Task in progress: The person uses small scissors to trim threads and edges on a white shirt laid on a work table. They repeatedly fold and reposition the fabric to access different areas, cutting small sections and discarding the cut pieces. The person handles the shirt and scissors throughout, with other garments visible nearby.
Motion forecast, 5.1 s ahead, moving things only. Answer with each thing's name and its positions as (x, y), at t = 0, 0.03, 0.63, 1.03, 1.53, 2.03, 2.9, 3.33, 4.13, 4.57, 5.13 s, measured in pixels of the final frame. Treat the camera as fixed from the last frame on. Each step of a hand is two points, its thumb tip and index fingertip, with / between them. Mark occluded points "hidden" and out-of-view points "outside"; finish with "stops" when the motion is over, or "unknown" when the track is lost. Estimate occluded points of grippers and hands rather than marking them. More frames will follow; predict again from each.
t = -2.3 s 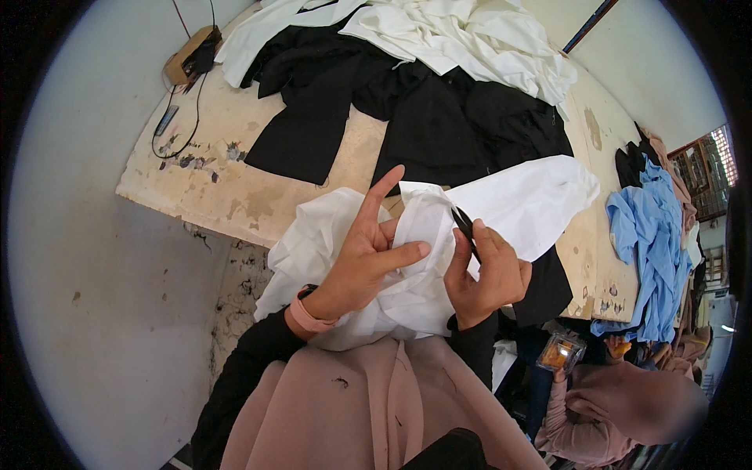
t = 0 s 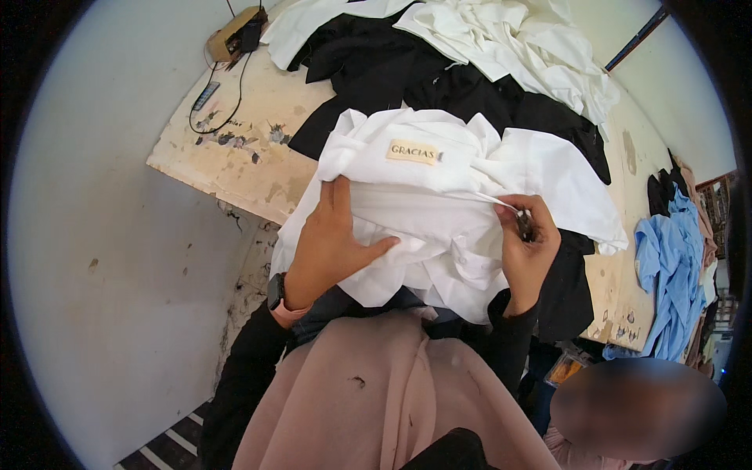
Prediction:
white shirt with beige label: (429, 211) (429, 212) (437, 203) (425, 203) (429, 197) (426, 204) (418, 197) (421, 195) (421, 202) (424, 204) (429, 204)
small black thread scissors: (524, 224) (526, 229) (444, 228) (472, 181) (557, 274) (424, 240) (428, 199) (421, 186) (454, 258) (455, 265) (472, 288)
left hand: (388, 227)/(351, 173) (388, 227)/(351, 173) (406, 186)/(409, 147) (371, 223)/(375, 177) (357, 186)/(338, 143) (374, 156)/(367, 158) (362, 210)/(345, 195) (366, 219)/(360, 210) (389, 249)/(386, 247) (390, 261)/(399, 257) (388, 267)/(400, 266)
right hand: (501, 216)/(503, 203) (500, 224)/(502, 211) (429, 230)/(437, 177) (454, 180)/(471, 146) (519, 268)/(524, 245) (418, 252)/(409, 235) (419, 195)/(409, 183) (408, 199)/(393, 184) (429, 238)/(436, 235) (427, 253)/(435, 238) (426, 293)/(434, 264)

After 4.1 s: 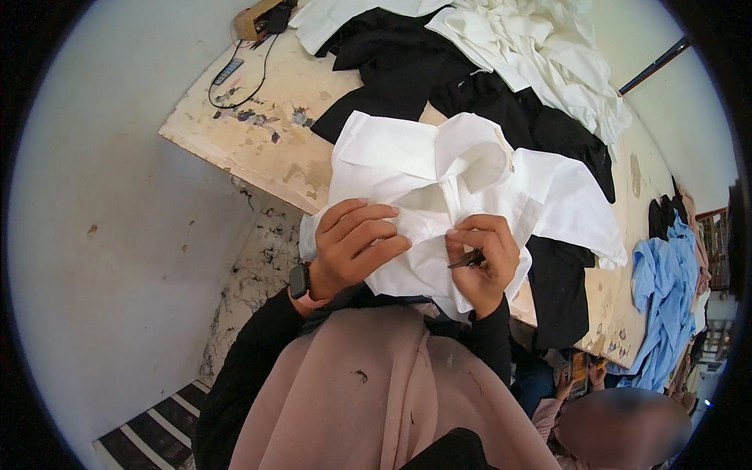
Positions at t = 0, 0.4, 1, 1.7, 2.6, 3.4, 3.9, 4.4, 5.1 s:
white shirt with beige label: (441, 202) (444, 204) (448, 205) (449, 203) (452, 206) (443, 205) (433, 204) (449, 215) (464, 209)
small black thread scissors: (468, 260) (468, 266) (484, 289) (457, 256) (442, 268) (438, 191) (407, 184) (503, 229) (560, 223)
left hand: (404, 245)/(403, 242) (404, 257)/(415, 253) (401, 263)/(415, 262) (397, 265)/(411, 260) (412, 196)/(393, 174) (407, 183)/(397, 175) (370, 166)/(360, 168) (403, 230)/(422, 227) (447, 224)/(463, 199)
right hand: (445, 238)/(453, 236) (442, 252)/(452, 238) (440, 291)/(450, 263) (444, 261)/(452, 244) (439, 275)/(432, 258) (427, 200)/(435, 177) (412, 191)/(415, 181) (471, 233)/(516, 210) (528, 199)/(508, 200)

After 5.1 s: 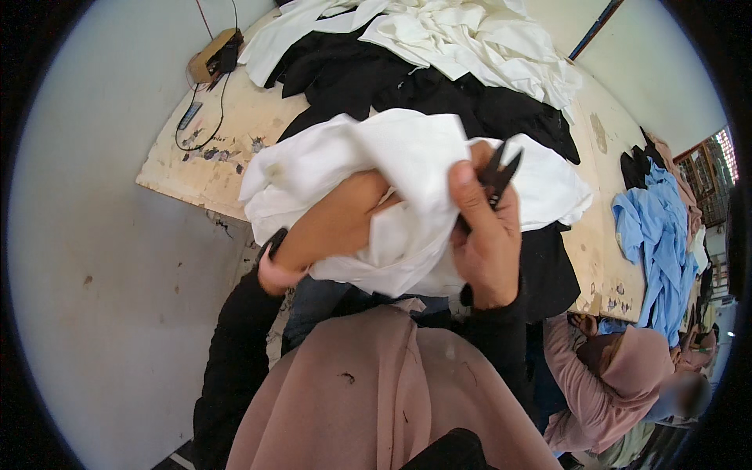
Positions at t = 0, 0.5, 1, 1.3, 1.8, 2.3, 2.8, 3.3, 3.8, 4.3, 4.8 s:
white shirt with beige label: (405, 194) (421, 179) (403, 180) (393, 190) (396, 194) (398, 192) (385, 190) (377, 194) (374, 195) (364, 197) (360, 197)
small black thread scissors: (493, 182) (576, 154) (523, 215) (419, 257) (409, 266) (415, 271) (356, 275) (370, 242) (358, 221) (332, 214) (340, 229)
left hand: (398, 214)/(409, 187) (301, 159)/(345, 125) (333, 197)/(331, 132) (286, 207)/(279, 158) (357, 205)/(383, 182) (336, 211)/(344, 202) (337, 217)/(307, 180) (306, 203)/(304, 215) (311, 210)/(317, 213) (286, 209)/(297, 209) (314, 233)/(306, 228)
right hand: (451, 166)/(440, 175) (561, 131)/(546, 138) (496, 196)/(504, 186) (411, 252)/(398, 225) (407, 262)/(394, 236) (391, 243)/(405, 209) (369, 249)/(355, 232) (357, 255)/(364, 229) (353, 231)/(360, 216) (342, 227)/(339, 211) (352, 241)/(348, 225)

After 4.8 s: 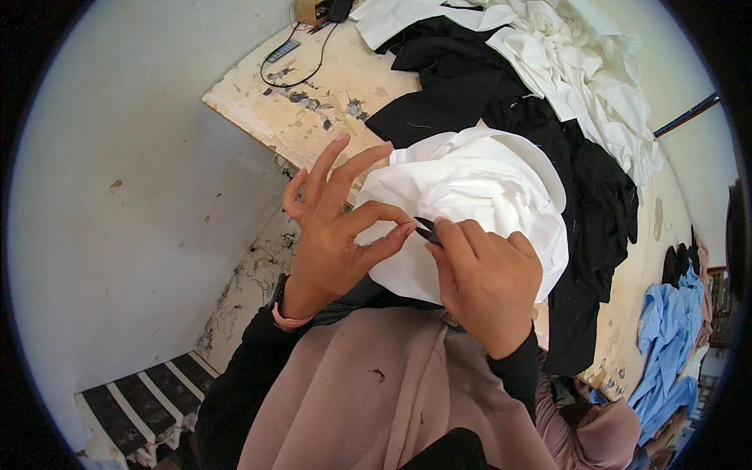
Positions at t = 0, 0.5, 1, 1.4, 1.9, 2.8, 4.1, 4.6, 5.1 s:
white shirt with beige label: (464, 209) (471, 215) (472, 216) (472, 217) (472, 214) (459, 201) (427, 194) (428, 192) (530, 176)
small black thread scissors: (434, 234) (467, 250) (465, 259) (461, 257) (472, 258) (452, 297) (460, 95) (476, 155) (704, 215)
left hand: (402, 226)/(398, 219) (426, 213)/(407, 177) (422, 220)/(397, 174) (423, 223)/(395, 177) (413, 222)/(411, 204) (452, 89)/(450, 81) (415, 51)/(407, 67) (340, 63)/(310, 21) (419, 110)/(419, 113)
right hand: (441, 250)/(445, 234) (451, 248)/(464, 240) (449, 256)/(460, 246) (444, 256)/(458, 244) (447, 255)/(453, 234) (467, 287)/(464, 264) (447, 97)/(467, 91) (449, 159)/(461, 152) (683, 183)/(680, 190)

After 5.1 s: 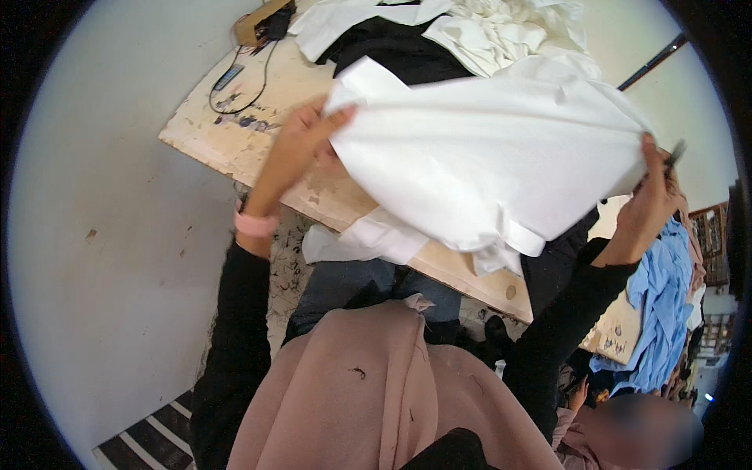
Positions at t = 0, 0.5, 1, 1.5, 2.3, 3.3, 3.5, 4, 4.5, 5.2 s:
white shirt with beige label: (476, 159) (473, 170) (475, 162) (468, 165) (457, 170) (458, 165) (458, 166) (463, 165) (469, 166) (469, 163)
small black thread scissors: (670, 162) (558, 214) (484, 221) (485, 160) (472, 223) (442, 201) (433, 196) (487, 206) (502, 220) (489, 239)
left hand: (357, 115)/(360, 117) (419, 142)/(416, 105) (440, 207)/(421, 157) (438, 208)/(452, 173) (411, 194)/(409, 187) (409, 190)/(410, 185) (407, 193)/(407, 187) (288, 145)/(271, 114) (443, 200)/(425, 137) (434, 205)/(393, 152)
right hand: (641, 135)/(639, 142) (533, 188)/(536, 195) (464, 220)/(465, 186) (470, 155)/(475, 150) (452, 217)/(474, 214) (439, 206)/(461, 209) (433, 203)/(454, 203) (470, 205)/(488, 203) (468, 208)/(467, 197) (466, 229)/(482, 222)

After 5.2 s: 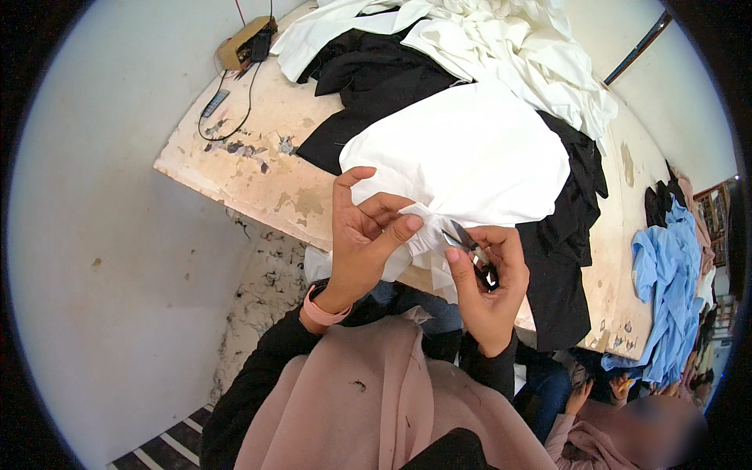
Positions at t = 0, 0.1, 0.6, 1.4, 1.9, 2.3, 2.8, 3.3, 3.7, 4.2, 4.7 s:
white shirt with beige label: (449, 174) (449, 174) (448, 174) (455, 188) (451, 190) (450, 190) (450, 190) (439, 187) (414, 185) (447, 194) (432, 234)
small black thread scissors: (474, 253) (471, 251) (470, 248) (510, 254) (494, 237) (493, 238) (484, 235) (551, 228) (516, 237) (433, 222) (558, 183)
left hand: (415, 221)/(371, 169) (415, 220)/(371, 168) (421, 225)/(377, 171) (441, 238)/(429, 230) (430, 219)/(426, 228) (432, 221)/(428, 229) (432, 225)/(427, 229) (350, 154)/(361, 142) (317, 159)/(324, 143) (427, 225)/(438, 175) (437, 176)/(493, 114)
right hand: (448, 244)/(466, 235) (445, 247)/(463, 238) (446, 240)/(461, 239) (466, 231)/(474, 221) (470, 235)/(484, 221) (468, 234)/(484, 220) (466, 234)/(477, 225) (541, 221)/(555, 207) (497, 218)/(487, 221) (408, 250)/(397, 233) (506, 204)/(501, 178)

